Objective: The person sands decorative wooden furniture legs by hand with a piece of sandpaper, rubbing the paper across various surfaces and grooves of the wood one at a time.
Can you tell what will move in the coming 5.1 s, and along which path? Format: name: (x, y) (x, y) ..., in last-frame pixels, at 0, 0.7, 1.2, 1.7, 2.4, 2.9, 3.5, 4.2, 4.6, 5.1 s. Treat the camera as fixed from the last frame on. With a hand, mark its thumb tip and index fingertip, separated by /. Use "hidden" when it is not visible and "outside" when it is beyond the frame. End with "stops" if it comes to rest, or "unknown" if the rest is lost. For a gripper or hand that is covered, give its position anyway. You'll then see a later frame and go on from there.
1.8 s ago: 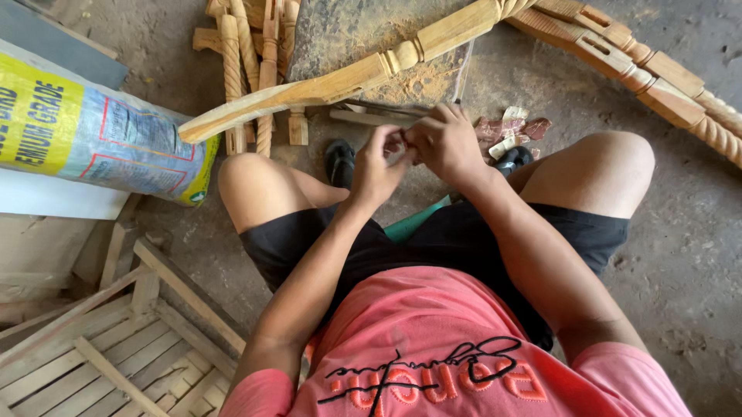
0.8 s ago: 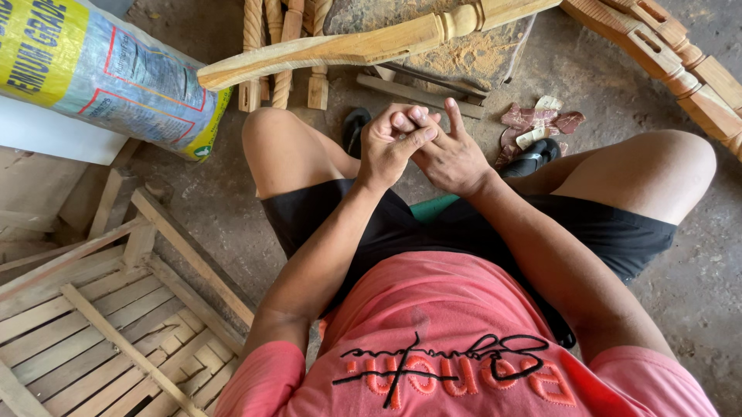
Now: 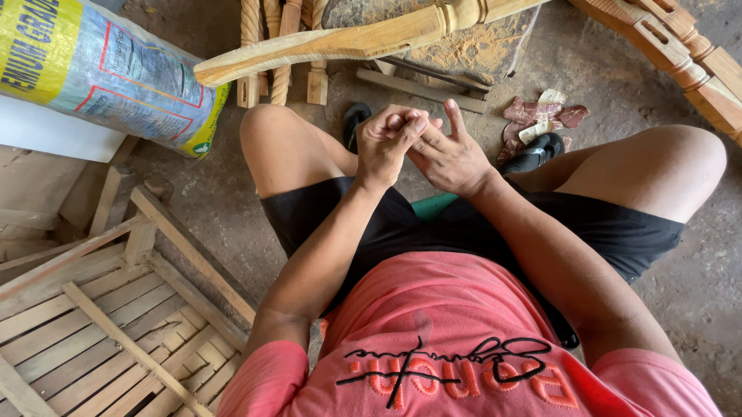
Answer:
left hand: (419, 122)/(422, 118) (425, 126)/(424, 117) (422, 128)/(426, 118) (428, 133)/(423, 121) (429, 136)/(428, 120) (425, 140)/(429, 123) (419, 111)/(415, 103) (430, 101)/(428, 105) (407, 101)/(402, 110) (448, 138)/(436, 120)
right hand: (418, 157)/(402, 135) (420, 159)/(403, 140) (420, 157)/(401, 134) (418, 161)/(403, 144) (418, 160)/(406, 143) (419, 162)/(406, 142) (424, 139)/(428, 122) (433, 152)/(426, 129) (425, 149)/(430, 136) (439, 116)/(444, 122)

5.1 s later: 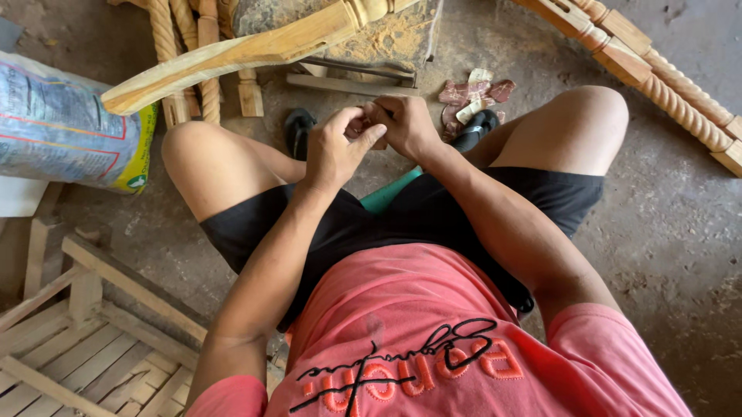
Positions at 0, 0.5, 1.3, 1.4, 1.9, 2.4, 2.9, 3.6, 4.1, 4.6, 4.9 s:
long curved wooden leg with spiral carving: (371, 8) (371, 8) (371, 8) (371, 8) (385, 30) (375, 40) (376, 31) (388, 28) (388, 39) (382, 33) (382, 39)
folded piece of sandpaper: (369, 127) (364, 120) (363, 92) (370, 82) (405, 31) (367, 5) (387, 24) (392, 16) (390, 13) (388, 11) (389, 19)
left hand: (382, 130)/(367, 113) (354, 114)/(360, 103) (354, 86)/(358, 79) (367, 74)/(372, 75) (375, 57)/(341, 35) (340, 39)/(338, 40) (349, 39)/(338, 41) (347, 38)/(347, 43) (356, 35)/(350, 33) (349, 37)/(345, 39) (352, 37)/(346, 40)
right hand: (371, 109)/(377, 113) (373, 112)/(364, 84) (345, 121)/(345, 64) (355, 110)/(363, 60) (396, 30)/(396, 25) (370, 5)/(382, 32) (380, 19)/(382, 9) (387, 20)/(386, 4) outside (385, 15)/(382, 6) (384, 24)/(383, 9)

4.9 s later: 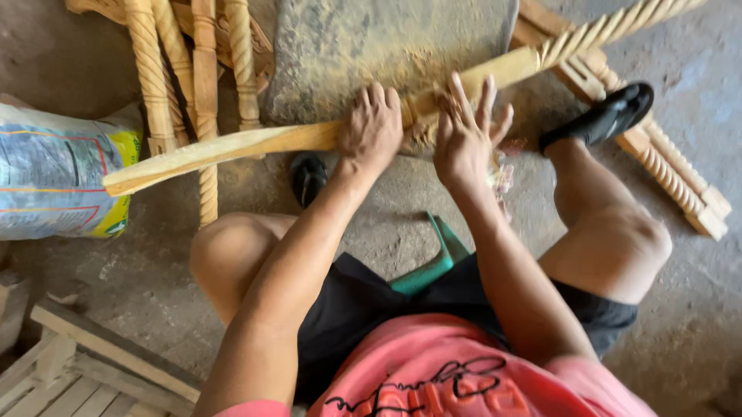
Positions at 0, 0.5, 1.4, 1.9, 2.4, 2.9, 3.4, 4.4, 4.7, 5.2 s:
long curved wooden leg with spiral carving: (422, 103) (429, 101) (422, 109) (428, 101) (421, 92) (419, 85) (422, 96) (445, 102) stops
folded piece of sandpaper: (446, 101) (470, 81) (435, 89) (429, 84) (423, 79) (417, 73) (471, 170) (452, 211) (434, 212) (462, 216)
left hand: (391, 100)/(382, 100) (406, 114)/(386, 102) (395, 108)/(386, 92) (405, 127)/(383, 101) (402, 120)/(371, 94) (386, 81)/(376, 60) (384, 104)/(361, 81) (456, 248)/(429, 233) (446, 228)/(436, 208) (449, 228)/(448, 219)
right hand: (442, 108)/(439, 86) (474, 90)/(457, 91) (433, 105)/(433, 92) (427, 154)/(425, 138) (427, 77)/(415, 70) (414, 92)/(406, 65) (485, 178)/(479, 168) (464, 206)/(456, 210) (440, 215)/(443, 209) (461, 215)/(454, 206)

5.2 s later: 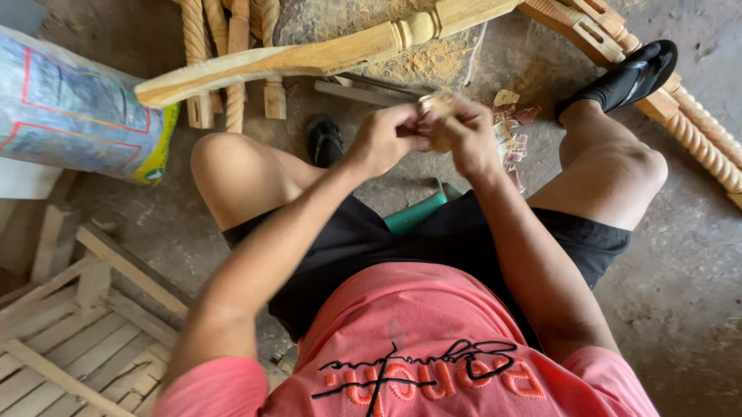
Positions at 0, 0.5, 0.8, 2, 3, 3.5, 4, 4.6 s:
long curved wooden leg with spiral carving: (419, 28) (423, 37) (416, 49) (409, 49) (407, 55) (410, 56) (411, 41) (391, 31)
folded piece of sandpaper: (434, 119) (461, 75) (407, 18) (411, 30) (409, 39) (409, 38) (409, 38) (405, 47)
left hand: (422, 134)/(422, 124) (387, 78)/(366, 27) (390, 60)/(377, 43) (381, 60)/(375, 46) (374, 52)/(373, 47) (377, 61)/(376, 55) (361, 58)/(366, 50) (358, 56)/(342, 27)
right hand: (432, 114)/(426, 108) (452, 69)/(463, 80) (410, 12)/(413, 27) (408, 21)/(419, 33) (404, 14)/(413, 22) (415, 7)/(417, 17) (402, 30)/(412, 42) (399, 45)/(409, 50)

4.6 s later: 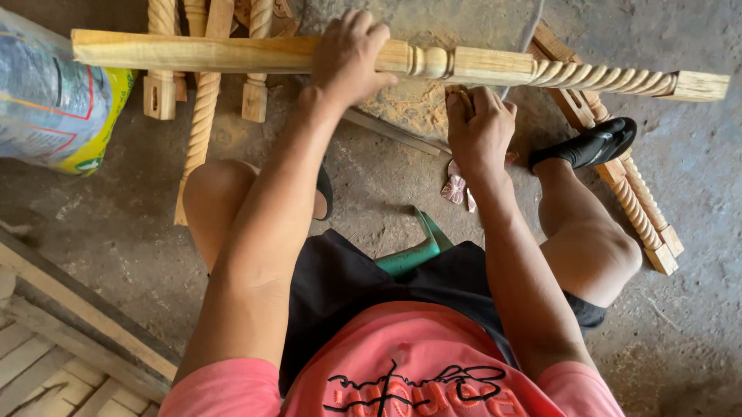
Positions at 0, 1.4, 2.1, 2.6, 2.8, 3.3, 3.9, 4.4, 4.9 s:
long curved wooden leg with spiral carving: (432, 63) (426, 50) (416, 45) (418, 42) (412, 46) (414, 48) (411, 54) (404, 50) (423, 70)
folded piece of sandpaper: (461, 100) (441, 48) hidden hidden hidden (435, 28) hidden hidden (448, 142)
left hand: (391, 79)/(383, 44) (392, 56)/(393, 25) (382, 42)/(391, 22) (383, 39)/(391, 21) (382, 46)/(388, 27) (377, 43)/(391, 31) (378, 43)/(386, 36) (390, 52)/(386, 30) (395, 83)/(394, 29)
right hand: (457, 96)/(465, 103) (432, 33)/(438, 60) (427, 20)/(431, 44) (428, 27)/(433, 50) (429, 8)/(431, 34) (435, 19)/(435, 40) (424, 31)/(427, 51) (418, 27)/(420, 52) (439, 132)/(446, 131)

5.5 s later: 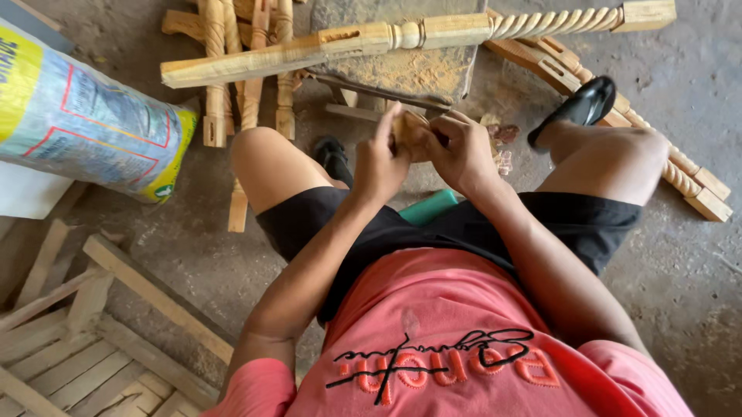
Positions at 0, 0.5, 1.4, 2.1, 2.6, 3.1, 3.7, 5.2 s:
long curved wooden leg with spiral carving: (407, 35) (407, 35) (421, 45) (419, 54) (406, 54) (404, 57) (400, 46) (414, 32)
folded piece of sandpaper: (410, 133) (392, 138) (406, 28) (429, 54) (428, 64) (415, 50) (398, 21) (405, 23)
left hand: (411, 139)/(404, 104) (403, 162)/(403, 121) (418, 35)/(408, 60) (439, 51)/(426, 58) (426, 59)/(415, 72) (426, 47)/(423, 38) (395, 18)/(391, 16) (407, 32)/(402, 28)
right hand: (424, 129)/(429, 132) (410, 143)/(413, 155) (426, 58)/(453, 33) (435, 65)/(450, 42) (431, 63)/(442, 48) (415, 77)/(441, 44) (414, 65)/(447, 40) (429, 51)/(455, 25)

